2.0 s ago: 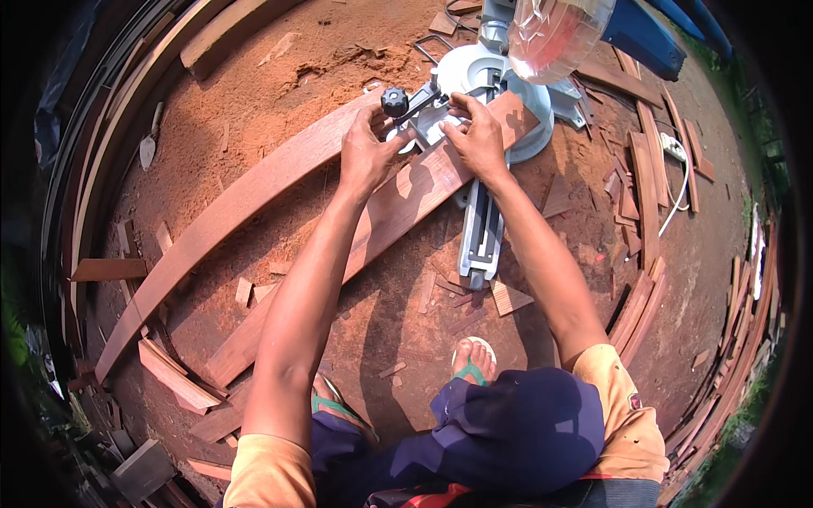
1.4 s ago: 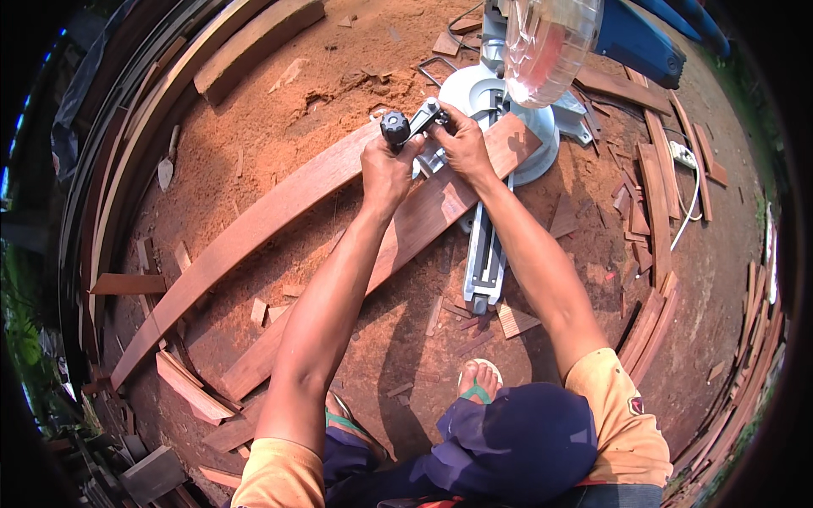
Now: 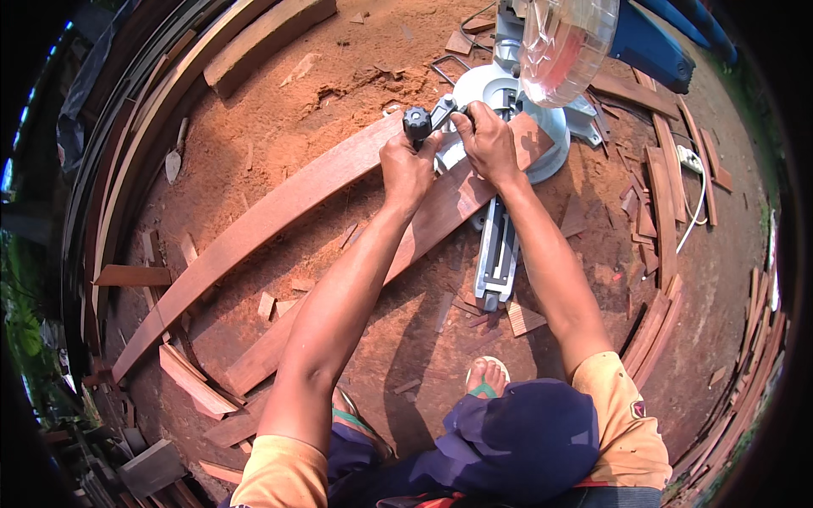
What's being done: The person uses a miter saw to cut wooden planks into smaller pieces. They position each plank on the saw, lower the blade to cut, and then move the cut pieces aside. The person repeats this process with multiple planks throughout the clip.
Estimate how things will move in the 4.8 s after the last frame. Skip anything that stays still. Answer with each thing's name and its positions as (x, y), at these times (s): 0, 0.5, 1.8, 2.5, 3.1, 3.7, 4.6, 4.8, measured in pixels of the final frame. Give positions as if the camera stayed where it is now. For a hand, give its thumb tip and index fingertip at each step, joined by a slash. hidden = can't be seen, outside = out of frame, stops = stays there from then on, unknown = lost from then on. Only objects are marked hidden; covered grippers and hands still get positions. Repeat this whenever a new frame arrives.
shorter reddish wooden plank: (409, 239) (409, 239) (364, 241) (356, 227) (347, 230) stops
hold-down clamp with black knob: (420, 124) (417, 123) (429, 118) (431, 129) (431, 124) (466, 129) (465, 116) (465, 116)
left hand: (437, 136)/(436, 142) (434, 139)/(433, 141) (290, 335)/(280, 266) (282, 315)/(280, 245) (275, 316)/(273, 248) stops
right hand: (453, 115)/(468, 114) (460, 100)/(460, 128) (438, 238)/(453, 189) (396, 129)/(424, 104) (408, 121)/(420, 101) (471, 123)/(452, 112) (497, 202)/(509, 149) (496, 204)/(507, 151)

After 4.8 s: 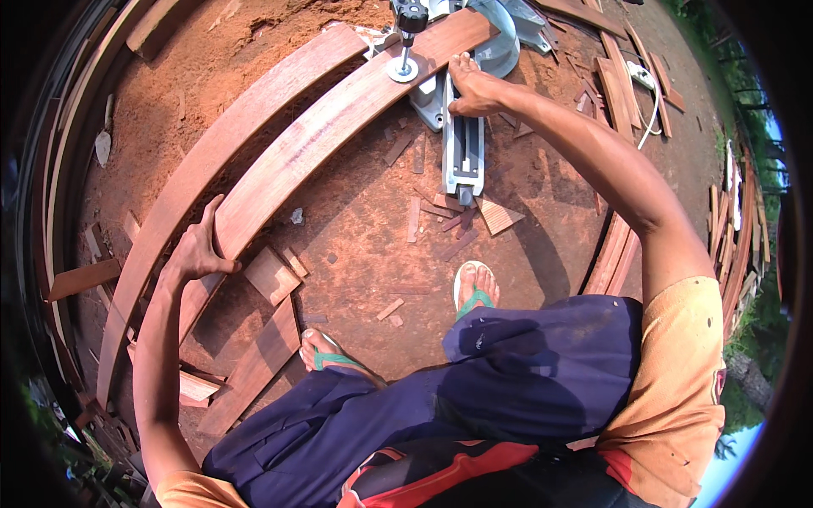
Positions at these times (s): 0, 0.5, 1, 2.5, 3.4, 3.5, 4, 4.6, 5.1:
hold-down clamp with black knob: (410, 24) (410, 24) (416, 29) (414, 23) (407, 17) (416, 26) (406, 34) (402, 48) (402, 41)
right hand: (450, 106)/(456, 56) (429, 17)/outside (426, 24)/(404, 10) (396, 29)/(417, 7) (386, 15)/outside (390, 24)/(408, 4) (389, 22)/(416, 10) (396, 33)/(398, 18) (412, 34)/(410, 16)

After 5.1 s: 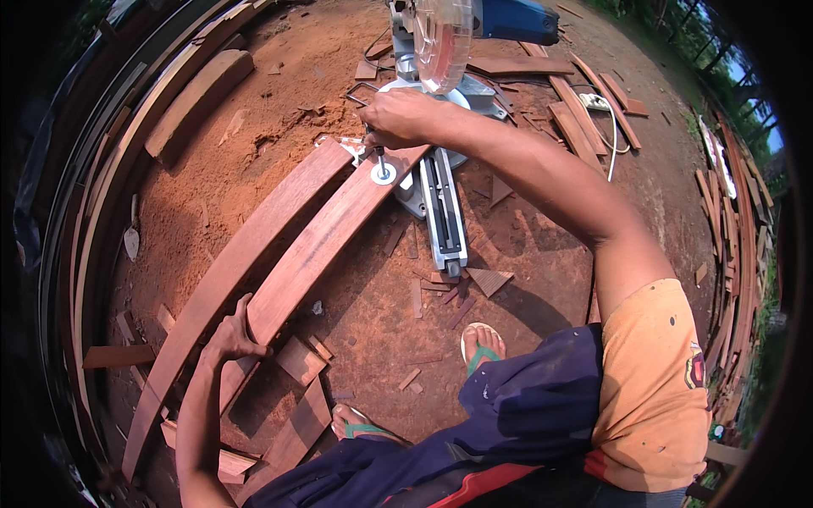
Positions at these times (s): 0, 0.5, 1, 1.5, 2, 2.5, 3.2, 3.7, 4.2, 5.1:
shorter reddish wooden plank: (315, 246) (314, 247) (315, 248) (314, 245) (319, 246) (323, 251) (345, 229) (321, 281) (318, 280) (336, 284)
long grooved wood offcut: (226, 460) (226, 460) (226, 460) (226, 460) (226, 460) (226, 460) (226, 460) (226, 460) (207, 453) (242, 441)
left hand: (269, 356)/(247, 294) (271, 357)/(247, 295) (271, 356)/(249, 294) (272, 354)/(249, 293) (270, 356)/(247, 295) (271, 366)/(247, 303) (364, 261)/(337, 190) (265, 401)/(246, 401) (207, 451)/(212, 461) (216, 438)/(231, 441)
right hand: (384, 142)/(380, 126) (362, 143)/(386, 123) (372, 146)/(387, 120) (353, 136)/(397, 131) (441, 155)/(445, 173) (416, 151)/(427, 177) (418, 144)/(429, 166) (441, 134)/(458, 147) (442, 126)/(455, 138) (456, 123)/(471, 136)

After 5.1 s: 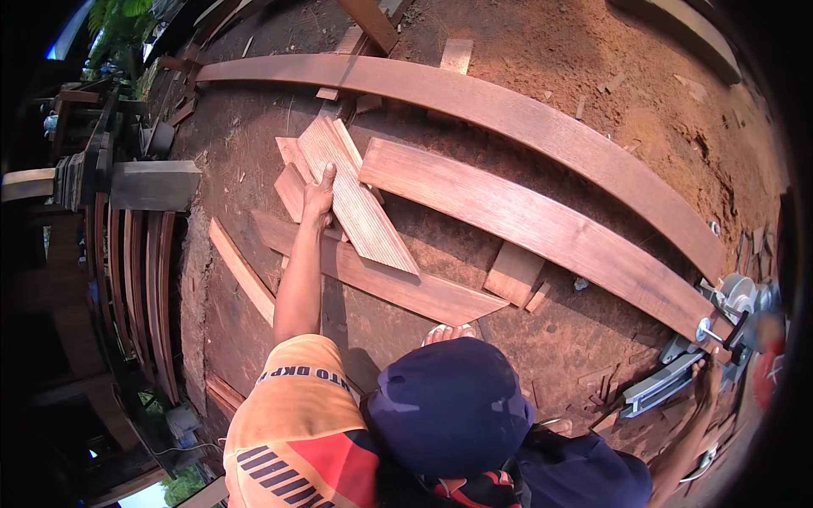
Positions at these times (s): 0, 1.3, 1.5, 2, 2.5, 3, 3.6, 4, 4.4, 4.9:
long grooved wood offcut: (356, 203) (422, 236) stops
short pointed wood offcut: (291, 193) (299, 190) (315, 178) (369, 229) (394, 208) (404, 221) stops
small rectangular wood block: (513, 273) (513, 273) (513, 273) (513, 273) (513, 273) (513, 273) (507, 276) (372, 244) (390, 207) (394, 204)
left hand: (334, 164)/(337, 176) (322, 184)/(281, 190) (339, 181)/(294, 176) (392, 256)/(348, 228) (417, 205)/(366, 180) (510, 288)/(511, 254) (504, 301)/(505, 249) (387, 262)/(363, 224) (407, 221)/(377, 196) (426, 229)/(377, 164)

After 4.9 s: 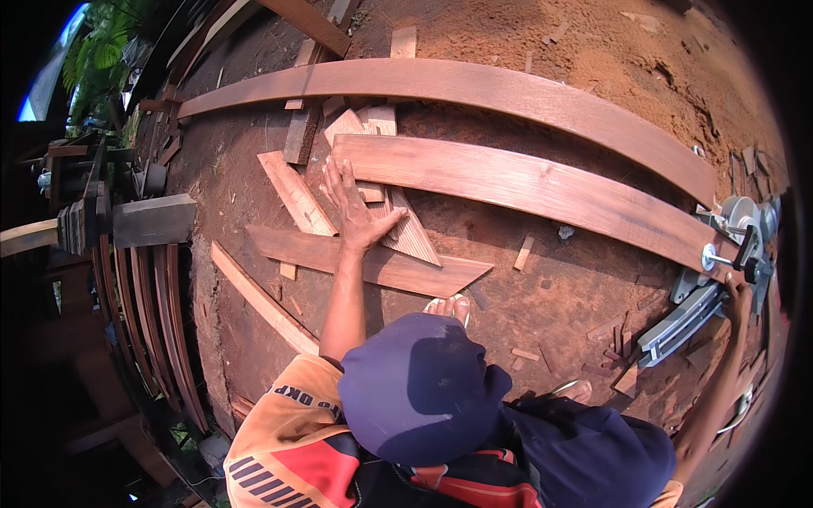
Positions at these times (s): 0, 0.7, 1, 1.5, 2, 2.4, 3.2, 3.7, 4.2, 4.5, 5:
shorter reddish wooden plank: (546, 189) (609, 204) (608, 200) (618, 209) (610, 204) (601, 202) (589, 196) (636, 190) (676, 226) (652, 212) (572, 193)
left hand: (407, 213)/(345, 159) (452, 202)/(458, 118) (600, 238)/(635, 174) (671, 268)/(690, 202) (679, 268)/(694, 204) (685, 271)/(698, 207) (697, 261)/(694, 207) (682, 236)/(687, 188) (690, 239)/(686, 191) (609, 175)/(609, 143) (373, 119)/(362, 107)
right hand: (730, 271)/(731, 295) (719, 270)/(724, 284) (723, 272)/(727, 285) (720, 276)/(719, 286) (718, 274)/(725, 281) (743, 285)/(754, 258) (734, 272)/(744, 255) (720, 236)/(733, 250) (706, 272)/(729, 264) (715, 270)/(727, 257) (707, 305)/(733, 275)

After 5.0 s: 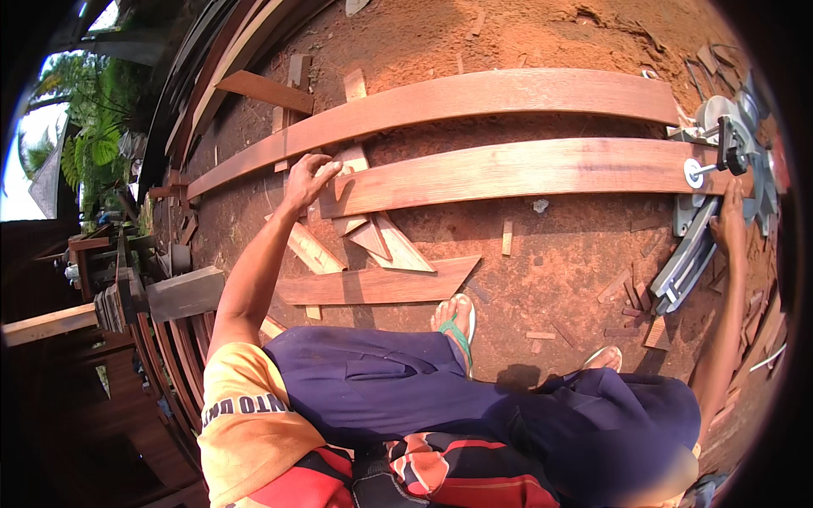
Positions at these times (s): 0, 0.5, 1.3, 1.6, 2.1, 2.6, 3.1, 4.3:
shorter reddish wooden plank: (533, 168) (578, 158) (545, 156) (545, 154) (545, 160) (552, 153) (555, 158) (549, 163)
hold-down clamp with black knob: (728, 157) (728, 157) (728, 157) (723, 152) (713, 148) (728, 154) stops
left hand: (339, 167)/(329, 160) (371, 231)/(361, 154) (352, 220)/(353, 171) stops
right hand: (722, 221)/(734, 177) (699, 210)/(725, 169) (728, 178)/(728, 128) (726, 160)/(716, 128) (709, 141)/(729, 153) unknown

